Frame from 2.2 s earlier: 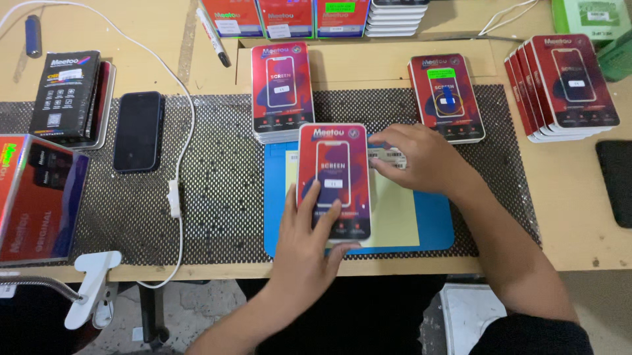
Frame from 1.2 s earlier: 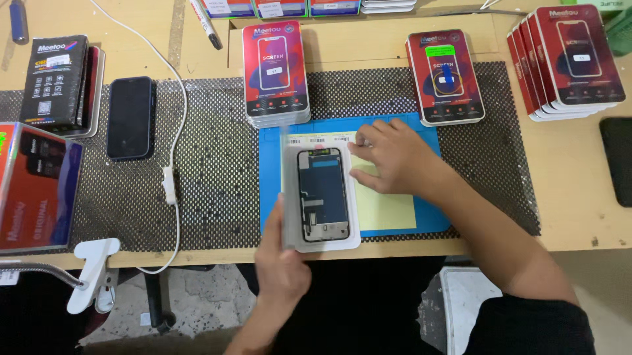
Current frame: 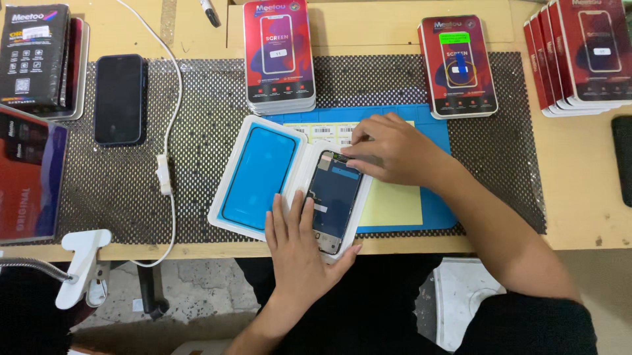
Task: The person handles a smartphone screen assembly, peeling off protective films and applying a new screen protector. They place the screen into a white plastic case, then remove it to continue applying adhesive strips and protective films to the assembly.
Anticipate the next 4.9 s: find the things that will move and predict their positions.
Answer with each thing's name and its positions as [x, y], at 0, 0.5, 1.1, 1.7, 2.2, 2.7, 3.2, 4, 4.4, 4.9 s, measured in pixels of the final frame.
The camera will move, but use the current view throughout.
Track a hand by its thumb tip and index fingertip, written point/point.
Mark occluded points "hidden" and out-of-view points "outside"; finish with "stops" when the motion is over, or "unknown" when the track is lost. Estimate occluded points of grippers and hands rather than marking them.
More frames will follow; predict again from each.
red Meetoo screen case with white tray: [292, 188] [294, 188] [296, 189] [296, 191] [300, 190] [295, 190] [292, 120] [356, 43] [346, 34] [346, 34]
black smartphone screen assembly: [331, 201] [333, 202] [335, 203] [335, 202] [340, 199] [358, 158] [417, 151] [415, 140] [367, 131] [352, 128]
left hand: [359, 245]/[311, 199] [358, 246]/[316, 202] [360, 246]/[316, 202] [359, 247]/[317, 202] [366, 259]/[313, 203] [354, 246]/[310, 212] [366, 181]/[322, 143] [394, 76]/[394, 74] [356, 146]/[369, 102] [342, 143]/[350, 107]
right hand: [350, 165]/[343, 153] [348, 157]/[349, 158] [349, 159]/[349, 153] [351, 154]/[353, 155] [359, 151]/[362, 153] [391, 103]/[384, 106] [455, 69]/[448, 63] [455, 57]/[446, 52] [400, 102]/[378, 79] [369, 153]/[350, 130]

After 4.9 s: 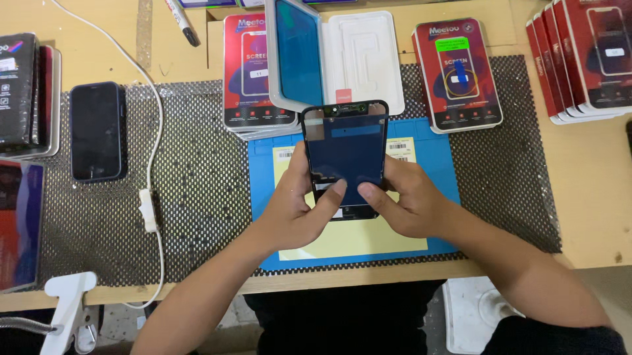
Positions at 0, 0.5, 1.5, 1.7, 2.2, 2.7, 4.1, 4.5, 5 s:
black smartphone screen assembly: [346, 162] [341, 165] [344, 165] [343, 170] [354, 154] [346, 161] [349, 157] [368, 149] [373, 155]
left hand: [335, 181]/[342, 143] [334, 185]/[337, 156] [342, 188]/[347, 152] [332, 195]/[345, 155] [350, 171]/[354, 179] [346, 166]/[343, 171] [352, 177]/[345, 173] [347, 196]/[341, 183] [348, 190]/[332, 190]
right hand: [366, 185]/[344, 162] [364, 185]/[344, 166] [367, 183]/[350, 177] [364, 188]/[345, 183] [375, 170]/[363, 178] [365, 176]/[365, 190] [373, 172]/[362, 183] [399, 165]/[384, 176] [401, 172]/[385, 190]

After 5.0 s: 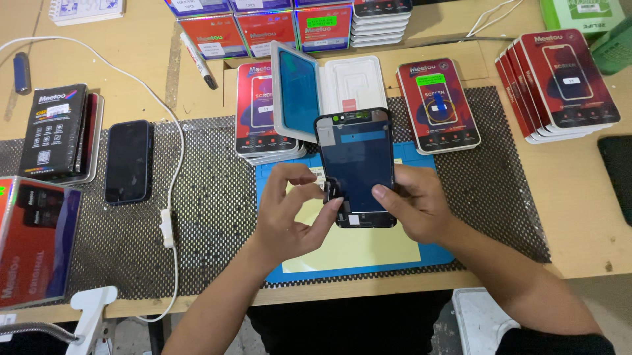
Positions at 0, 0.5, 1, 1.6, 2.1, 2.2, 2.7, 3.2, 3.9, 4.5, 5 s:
black smartphone screen assembly: [357, 169] [366, 169] [367, 157] [381, 167] [383, 163] [378, 162] [369, 159] [366, 160] [364, 162] [375, 166] [379, 167]
left hand: [337, 198]/[323, 198] [334, 194]/[317, 157] [325, 184]/[304, 158] [326, 196]/[305, 171] [323, 202]/[302, 185] [324, 203]/[302, 185] [332, 202]/[309, 194] [342, 206]/[320, 193] [356, 221]/[325, 194] [339, 204]/[316, 191] [342, 209]/[318, 189]
right hand: [383, 183]/[371, 199] [386, 184]/[372, 187] [382, 169]/[370, 183] [402, 190]/[383, 193] [403, 188]/[390, 171] [401, 184]/[397, 158] [378, 189]/[361, 185] [354, 202]/[357, 199] [354, 196]/[361, 193] [359, 199]/[371, 195] [359, 199]/[373, 197]

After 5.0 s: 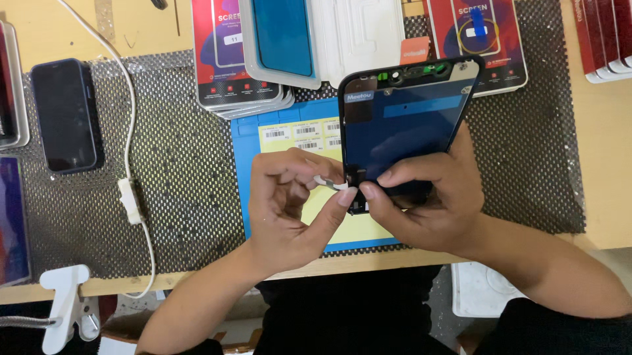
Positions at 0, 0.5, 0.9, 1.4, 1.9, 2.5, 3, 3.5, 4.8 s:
black smartphone screen assembly: [403, 135] [399, 134] [400, 127] [399, 123] [409, 119] [403, 120] [398, 123] [392, 129] [385, 136]
left hand: [346, 197]/[311, 173] [346, 192]/[311, 176] [347, 192]/[307, 165] [339, 185]/[305, 156] [327, 178]/[297, 164] [323, 179]/[298, 164] [335, 183]/[302, 166] [352, 202]/[315, 194] [360, 187]/[356, 200]
right hand: [370, 179]/[391, 179] [368, 179]/[387, 177] [373, 176]/[390, 170] [374, 170]/[394, 161] [381, 167]/[402, 158] [376, 164]/[389, 159] [378, 160]/[363, 178] [353, 196]/[370, 188] [371, 178]/[374, 175]

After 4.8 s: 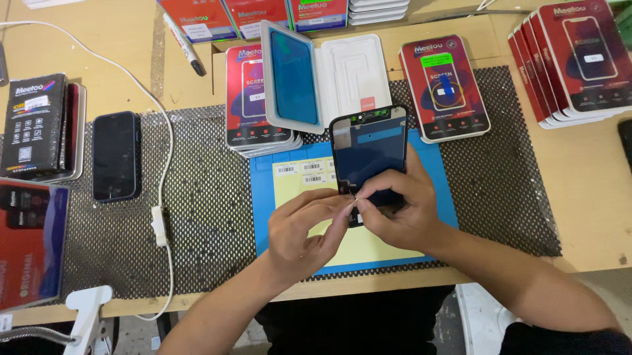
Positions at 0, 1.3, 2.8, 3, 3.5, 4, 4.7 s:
black smartphone screen assembly: [369, 166] [365, 166] [362, 169] [360, 170] stops
left hand: [352, 204]/[348, 211] [352, 207]/[348, 218] [350, 208]/[346, 225] [350, 208]/[339, 228] [350, 210]/[329, 226] stops

